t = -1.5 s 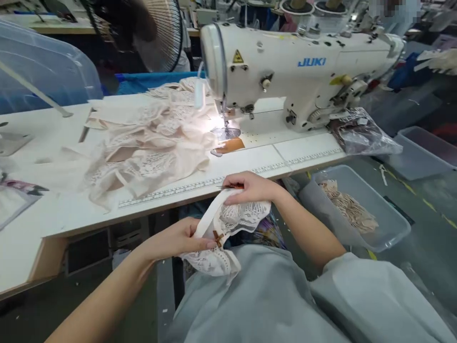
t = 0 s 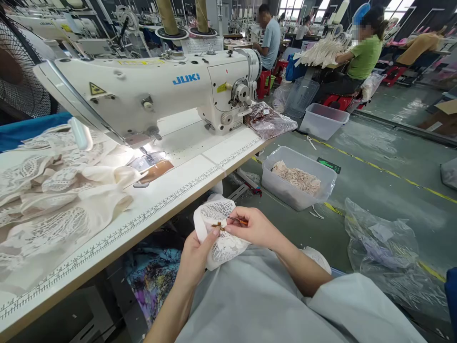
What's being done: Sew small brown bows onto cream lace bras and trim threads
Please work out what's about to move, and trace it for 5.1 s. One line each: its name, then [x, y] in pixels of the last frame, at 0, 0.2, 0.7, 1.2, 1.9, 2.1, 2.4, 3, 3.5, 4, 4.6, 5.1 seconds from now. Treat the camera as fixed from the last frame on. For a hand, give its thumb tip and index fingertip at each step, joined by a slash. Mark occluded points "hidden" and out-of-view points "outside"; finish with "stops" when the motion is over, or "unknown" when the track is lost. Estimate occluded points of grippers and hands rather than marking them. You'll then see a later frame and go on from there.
cream lace bra with brown bow: [220, 232] [216, 231] [215, 230] [207, 224] [195, 230] [194, 231] [192, 230] [166, 253] [166, 255] [167, 253] [168, 251] [174, 255]
orange-handled thread snips: [239, 222] [236, 219] [233, 218] [224, 220] [223, 221] [221, 221] [217, 221] [186, 230] [184, 232] stops
left hand: [222, 227]/[224, 222] [217, 227]/[221, 222] [216, 226]/[219, 219] [210, 228]/[204, 216] [203, 228]/[192, 218] [203, 229]/[192, 220] [199, 230]/[189, 221] [174, 250]/[165, 244] [174, 250]/[166, 244] [173, 248]/[166, 245] [175, 246]/[171, 241] [165, 251]/[176, 249]
right hand: [226, 229]/[230, 227] [222, 227]/[227, 226] [221, 225]/[224, 224] [214, 226]/[211, 218] [210, 233]/[209, 223] [209, 232]/[212, 227] [204, 233]/[209, 229] [173, 249]/[178, 245] [170, 250]/[175, 245] [170, 254]/[174, 245] [172, 247]/[180, 241] [170, 248]/[183, 248]

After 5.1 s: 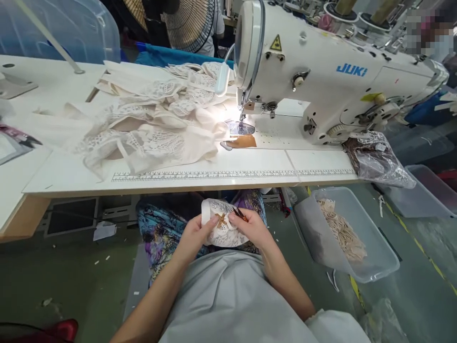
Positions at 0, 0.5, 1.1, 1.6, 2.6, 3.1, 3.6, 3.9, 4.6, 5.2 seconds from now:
cream lace bra with brown bow: [223, 224] [215, 223] [215, 230] [215, 231] [195, 243] [165, 269] [163, 271] [161, 269] [159, 227] [159, 227]
cream lace bra with brown bow: [146, 143] [146, 143] [146, 143] [146, 143] [146, 143] [146, 143] [146, 143] [146, 143] [147, 145] [151, 163]
orange-handled thread snips: [240, 214] [233, 220] [234, 221] [233, 225] [225, 219] [208, 216] [202, 215] hidden hidden hidden
left hand: [222, 217]/[223, 218] [215, 227]/[215, 224] [212, 230]/[215, 228] [216, 229]/[218, 228] [198, 250]/[205, 245] [151, 271]/[167, 259] [149, 266]/[160, 261] [150, 266]/[153, 266] [117, 123]/[131, 133] [138, 136]/[139, 134]
right hand: [226, 217]/[229, 222] [215, 226]/[224, 226] [219, 223]/[222, 223] [218, 225]/[221, 228] [216, 218]/[207, 210] [191, 234]/[193, 224] [188, 232]/[194, 224] [193, 229]/[204, 220] [162, 151]/[149, 141] [145, 137]/[155, 144]

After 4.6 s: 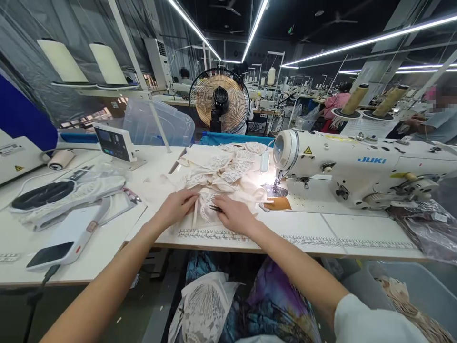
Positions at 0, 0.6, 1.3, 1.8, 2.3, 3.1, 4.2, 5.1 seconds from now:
cream lace bra with brown bow: [206, 205] [204, 217] [204, 211] [202, 210] [205, 215] [196, 233] [222, 264] [227, 270]
orange-handled thread snips: hidden hidden hidden hidden hidden [225, 190] [234, 208] [234, 216]
left hand: [197, 194]/[199, 197] [202, 199]/[201, 196] [200, 195]/[196, 199] [201, 195]/[194, 202] [202, 197]/[197, 205] [199, 226]/[182, 232] [220, 262]/[215, 271] [221, 275]/[217, 280]
right hand: [220, 213]/[211, 204] [209, 201]/[212, 205] [206, 188]/[210, 194] [205, 191]/[207, 193] [207, 191]/[210, 194] [218, 207]/[214, 201] [227, 224]/[230, 218] [229, 233]/[232, 226]

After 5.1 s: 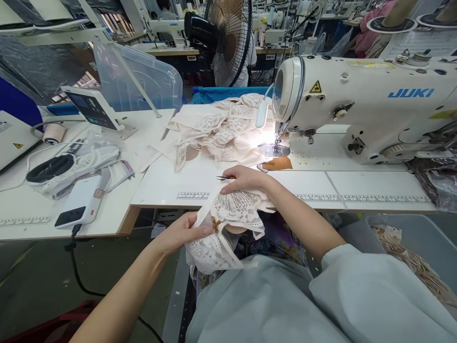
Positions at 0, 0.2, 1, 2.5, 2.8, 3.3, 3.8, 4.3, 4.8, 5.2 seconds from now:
cream lace bra with brown bow: [220, 226] [222, 228] [224, 232] [213, 257] [220, 259] hidden hidden hidden hidden hidden
cream lace bra with brown bow: [211, 145] [211, 145] [211, 145] [211, 145] [211, 145] [217, 152] [201, 149] [146, 212] [177, 268] [182, 280]
cream lace bra with brown bow: hidden hidden hidden hidden hidden hidden [212, 110] [166, 135] [195, 196] [195, 196]
orange-handled thread snips: [226, 178] [226, 179] [226, 182] [234, 227] [245, 232] hidden hidden hidden hidden hidden
left hand: [213, 230]/[212, 233] [217, 232]/[214, 234] [220, 239]/[218, 239] [214, 242]/[211, 245] [218, 241]/[218, 239] [216, 139]/[212, 135] [196, 117]/[195, 126] [139, 148]/[160, 154] [171, 237]/[179, 223] [182, 242]/[183, 236]
right hand: [221, 194]/[225, 187] [222, 195]/[226, 188] [222, 198]/[228, 190] [238, 229]/[231, 225] [246, 233]/[232, 228] [215, 116]/[215, 119] [197, 81]/[198, 87] [132, 63]/[151, 82] [203, 182]/[204, 185] [180, 225]/[193, 232]

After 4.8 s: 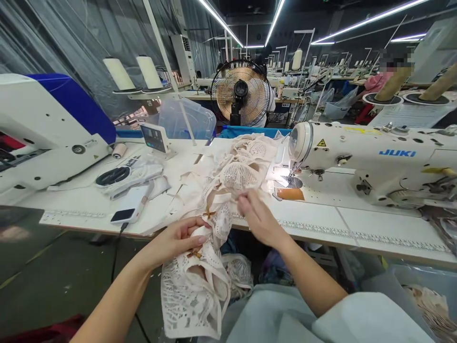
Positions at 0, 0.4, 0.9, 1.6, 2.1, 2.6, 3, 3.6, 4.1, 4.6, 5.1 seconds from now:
cream lace bra with brown bow: [196, 276] [200, 288] [205, 291] [229, 307] [228, 304] [225, 296] [233, 274] stops
cream lace bra with brown bow: [213, 210] [213, 210] [213, 210] [213, 210] [213, 210] [213, 210] [213, 210] [218, 218] [217, 278] [210, 266] [215, 273]
orange-handled thread snips: hidden hidden hidden [242, 259] [246, 255] [244, 240] [242, 228] [240, 211] hidden hidden hidden
left hand: [211, 238]/[210, 231] [217, 243]/[212, 242] [213, 251]/[216, 242] [226, 313]/[223, 312] [227, 303]/[223, 308] [220, 286]/[218, 286] [218, 259]/[224, 269] [213, 218]/[215, 205] [224, 229]/[235, 220] [235, 231]/[218, 240] [234, 235]/[222, 247]
right hand: [236, 199]/[235, 202] [214, 231]/[222, 239] [216, 240]/[220, 245] [241, 274]/[237, 268] [242, 270]/[242, 263] [264, 263]/[264, 266] [258, 241]/[245, 234] [233, 216]/[235, 215] [235, 250]/[239, 245] [243, 222]/[249, 233] [228, 226]/[232, 229]

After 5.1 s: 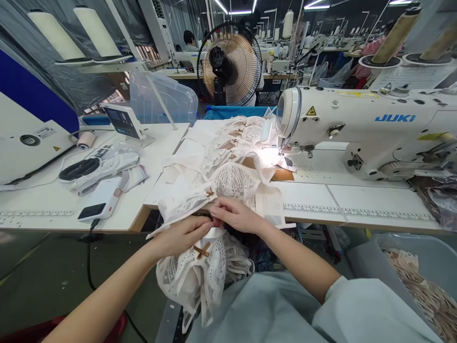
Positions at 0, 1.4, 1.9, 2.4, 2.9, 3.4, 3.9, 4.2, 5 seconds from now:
cream lace bra with brown bow: [200, 262] [222, 270] [224, 271] [224, 274] [216, 271] [215, 273] [211, 300] [211, 289] [216, 286]
orange-handled thread snips: hidden hidden hidden hidden [229, 253] [234, 319] [233, 261] [233, 236] [237, 234]
left hand: [216, 223]/[204, 236] [212, 275]/[212, 275] [212, 275]/[216, 275] [214, 279]/[217, 276] [206, 270]/[198, 279] [186, 279]/[186, 284] [205, 307]/[194, 317] [204, 300]/[201, 296] [210, 290]/[207, 291]
right hand: [208, 214]/[214, 217] [223, 247]/[220, 241] [225, 247]/[223, 243] [226, 252]/[224, 248] [227, 258]/[223, 258] [227, 297]/[216, 296] [220, 262]/[219, 254] [221, 252]/[223, 248] [225, 251]/[226, 247]

